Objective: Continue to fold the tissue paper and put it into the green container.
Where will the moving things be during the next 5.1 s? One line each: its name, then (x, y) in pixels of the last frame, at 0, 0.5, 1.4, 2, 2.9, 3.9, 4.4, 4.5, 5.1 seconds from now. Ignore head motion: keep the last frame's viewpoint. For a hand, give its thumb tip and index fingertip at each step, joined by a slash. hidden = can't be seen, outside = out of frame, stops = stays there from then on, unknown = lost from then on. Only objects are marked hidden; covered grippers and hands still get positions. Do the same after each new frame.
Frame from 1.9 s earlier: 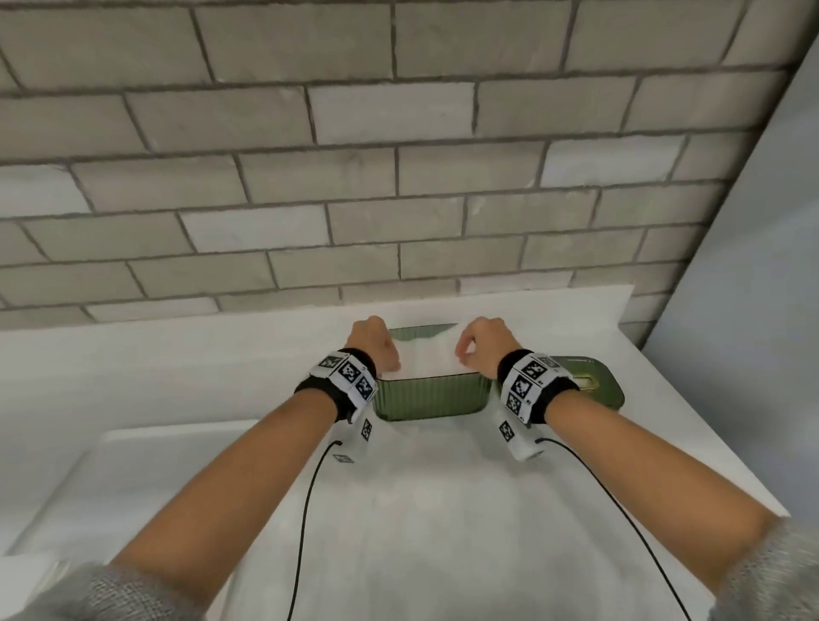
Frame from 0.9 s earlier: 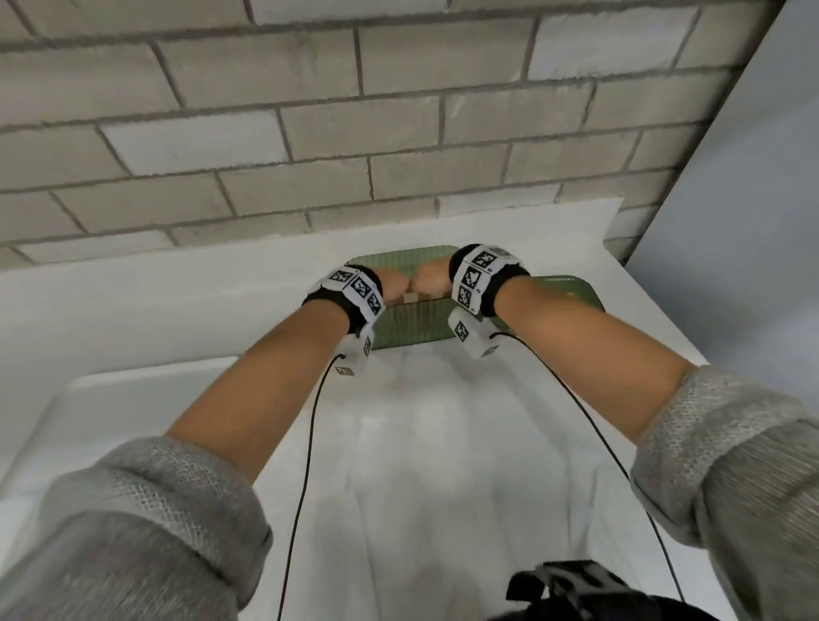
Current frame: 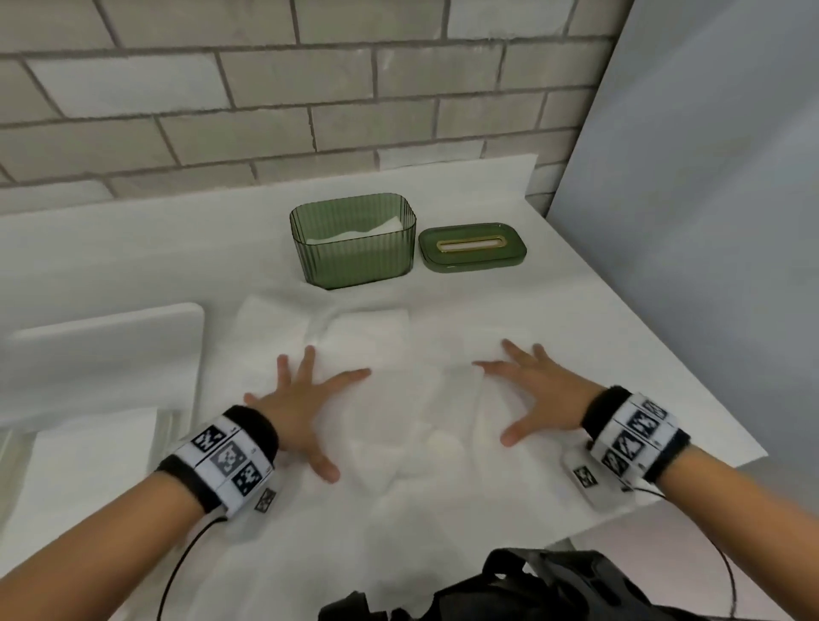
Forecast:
white tissue stack: (384, 423) (384, 423) (356, 315) (363, 260) (353, 299) (381, 245) (369, 246) (368, 236) (337, 289)
white tissue sheet: hidden (483, 356) (472, 278) hidden hidden hidden hidden hidden hidden
white tissue sheet: hidden hidden hidden hidden (485, 328) (461, 289) (446, 272) (426, 255) hidden
left hand: (334, 485)/(369, 371) (405, 455)/(396, 349) (332, 277)/(338, 275) (310, 236)/(335, 232) (361, 330)/(343, 298) (366, 219)/(402, 226) (362, 264)/(360, 228) (368, 268)/(377, 240) (331, 300)/(318, 268)
right hand: (501, 445)/(476, 362) (506, 378)/(514, 314) (494, 248)/(472, 234) (392, 252)/(394, 255) (506, 335)/(523, 302) (469, 246)/(461, 222) (454, 242)/(463, 239) (454, 241)/(447, 239) (430, 331)/(437, 318)

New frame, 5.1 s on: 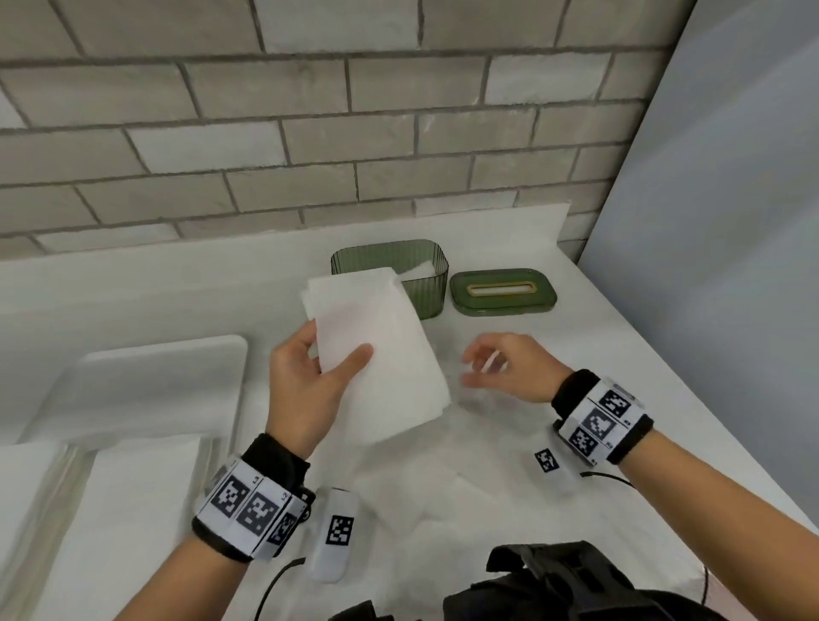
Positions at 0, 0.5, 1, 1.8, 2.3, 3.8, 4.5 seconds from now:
white tissue stack: (377, 356) (332, 414) (308, 428) (377, 413) (364, 299) (399, 367) (407, 377)
white tissue sheet: hidden (401, 387) (401, 387) (428, 289) (405, 331) hidden hidden
left hand: (366, 349)/(357, 319) (331, 406)/(274, 353) (308, 418)/(252, 358) (337, 349)/(383, 374) (352, 297)/(344, 274) (374, 383)/(374, 358) (366, 403)/(386, 367)
right hand: (457, 379)/(465, 366) (429, 430)/(453, 400) (431, 438)/(437, 392) (457, 254)/(451, 254) (450, 310)/(442, 308) (445, 377)/(434, 351) (462, 382)/(445, 363)

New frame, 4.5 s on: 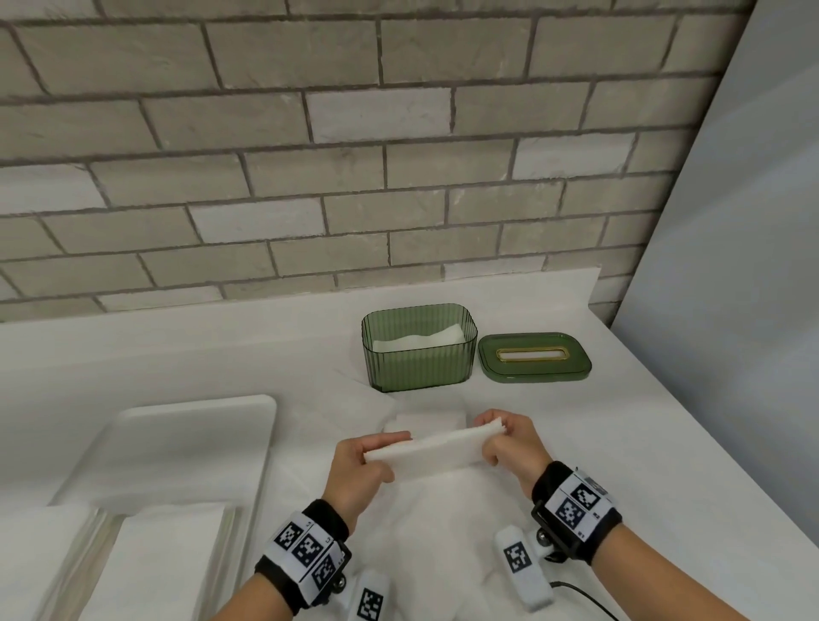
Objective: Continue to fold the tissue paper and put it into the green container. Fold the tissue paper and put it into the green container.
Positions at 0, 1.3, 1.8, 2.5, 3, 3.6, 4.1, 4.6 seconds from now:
white tissue stack: (435, 452) (415, 322) (420, 328) (428, 337) stops
white tissue stack: hidden hidden hidden (423, 426) (423, 426) (410, 374) (404, 394) (373, 408)
left hand: (391, 478)/(413, 439) (383, 334)/(383, 333) (395, 339)/(391, 346) (380, 359)/(401, 364) (383, 434)/(384, 417) (381, 357)/(366, 326) (403, 388)/(384, 334) (369, 403)/(369, 370)
right hand: (493, 460)/(475, 437) (451, 325)/(450, 327) (451, 335)/(451, 334) (453, 354)/(458, 364) (438, 419)/(440, 406) (416, 393)/(404, 347) (414, 393)/(424, 310) (480, 443)/(503, 405)

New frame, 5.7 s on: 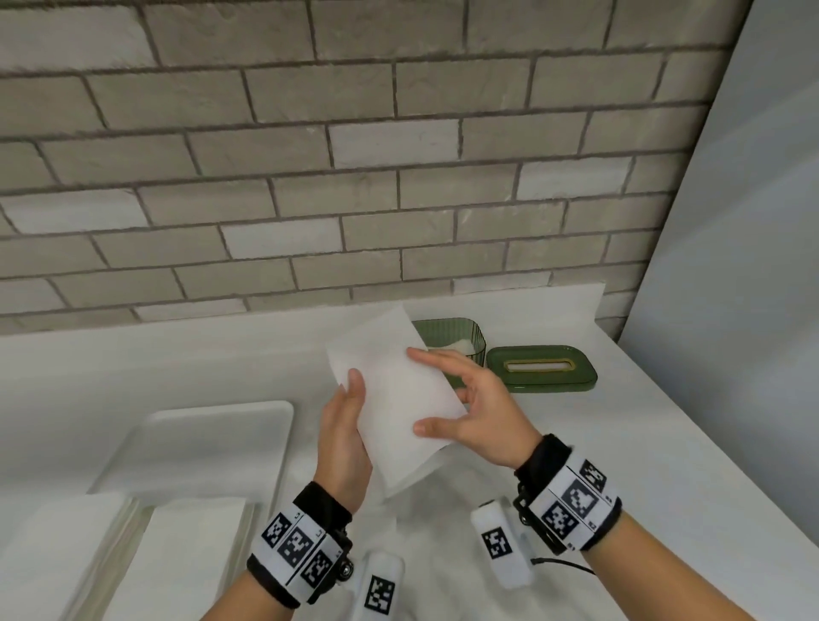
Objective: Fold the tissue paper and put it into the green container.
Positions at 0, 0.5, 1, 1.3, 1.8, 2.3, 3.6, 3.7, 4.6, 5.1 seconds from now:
white tissue stack: (397, 397) (394, 392) (426, 394) (438, 412) (428, 337) (426, 338) (423, 346) stops
left hand: (352, 371)/(388, 360) (397, 395)/(346, 338) (412, 425)/(403, 404) (427, 438)/(421, 423) (407, 350)/(382, 311) (409, 361)/(400, 350) (367, 581)/(377, 451) (355, 616)/(380, 476) (378, 428)/(340, 408) (365, 431)/(343, 405)
right hand: (413, 428)/(409, 353) (410, 430)/(427, 352) (459, 390)/(461, 371) (465, 431)/(459, 406) (456, 343)/(466, 307) (460, 352)/(455, 346) outside/(505, 523) outside/(501, 562) (401, 430)/(404, 424) (399, 406)/(388, 395)

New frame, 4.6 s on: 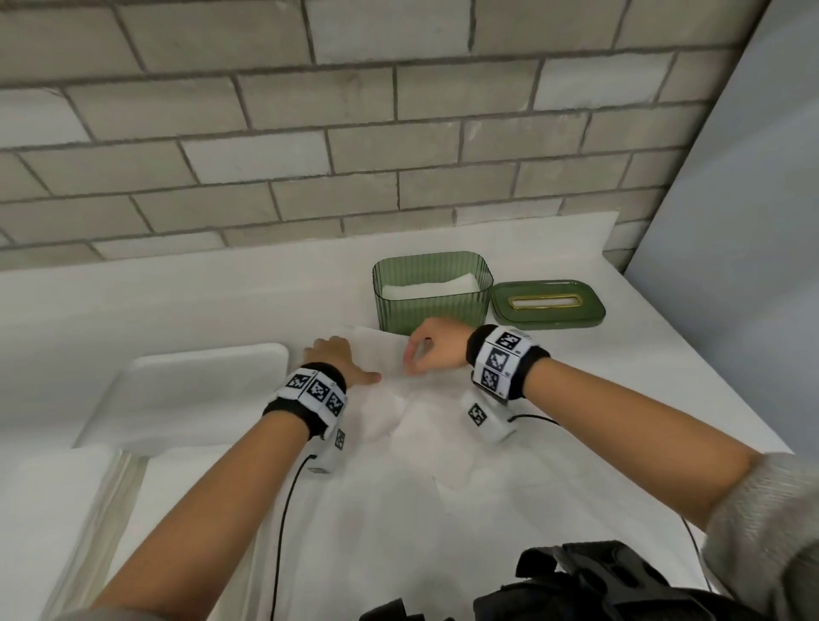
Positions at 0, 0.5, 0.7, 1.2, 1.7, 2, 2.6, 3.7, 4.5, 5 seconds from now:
white tissue stack: (379, 359) (380, 356) (368, 334) (371, 412) (370, 417) (406, 343) (312, 386) (370, 336) (343, 384) (328, 408)
white tissue sheet: hidden hidden hidden (468, 423) (461, 341) (428, 369) hidden hidden hidden hidden
white tissue sheet: hidden hidden hidden hidden hidden hidden (463, 392) (472, 315) hidden hidden
white tissue sheet: hidden hidden hidden hidden hidden hidden hidden hidden (460, 448) (441, 415)
left hand: (380, 370)/(337, 350) (367, 373)/(341, 347) (355, 339)/(351, 335) (364, 399)/(356, 353) (363, 398)/(366, 367) (322, 327)/(379, 320) (313, 364)/(286, 346) (346, 329)/(387, 329) (337, 353)/(318, 334) (313, 391)/(233, 327)
right hand: (406, 372)/(408, 365) (402, 347)/(390, 336) (417, 323)/(412, 298) (502, 419)/(473, 403) (495, 338)/(484, 283) (459, 369)/(456, 307) (511, 401)/(506, 375) (483, 284)/(466, 278) (482, 462)/(461, 425) (454, 430)/(451, 415)

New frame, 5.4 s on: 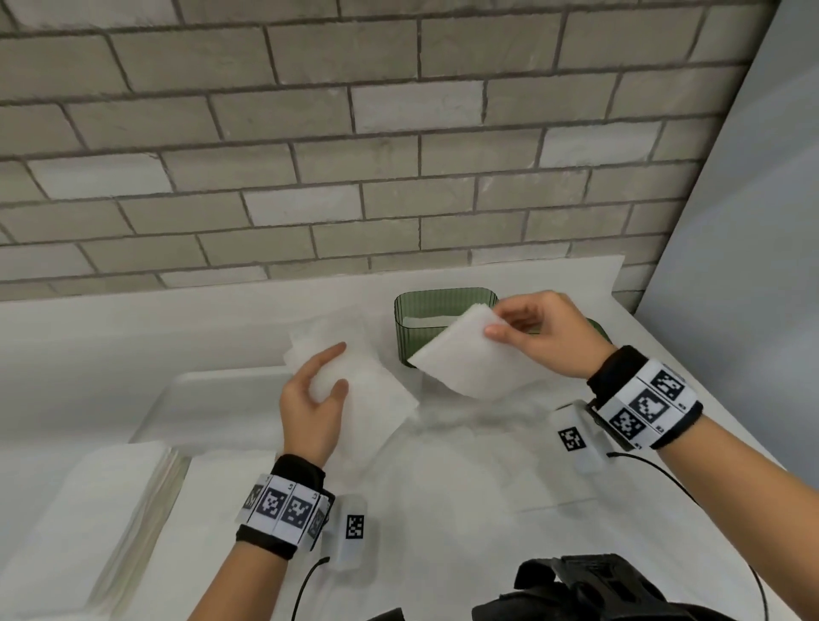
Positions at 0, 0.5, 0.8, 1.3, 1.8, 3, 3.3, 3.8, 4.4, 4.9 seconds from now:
white tissue stack: (354, 391) (431, 350) (430, 351) (440, 401) (445, 403) (443, 283) (448, 311) (457, 323) (451, 319) (449, 319)
left hand: (343, 379)/(346, 346) (429, 340)/(411, 305) (402, 352)/(360, 316) (417, 422)/(411, 401) (407, 427)/(416, 392) (406, 285)/(403, 249) (418, 303)/(415, 307) (443, 309)/(445, 318) (430, 316)/(430, 322) (420, 323)/(423, 325)
right hand: (484, 329)/(481, 330) (429, 317)/(442, 281) (468, 371)/(476, 331) (484, 413)/(468, 385) (496, 418)/(481, 393) (477, 281)/(483, 242) (481, 309)/(473, 307) (460, 309)/(464, 306) (474, 324)/(470, 316) (475, 324)/(470, 310)

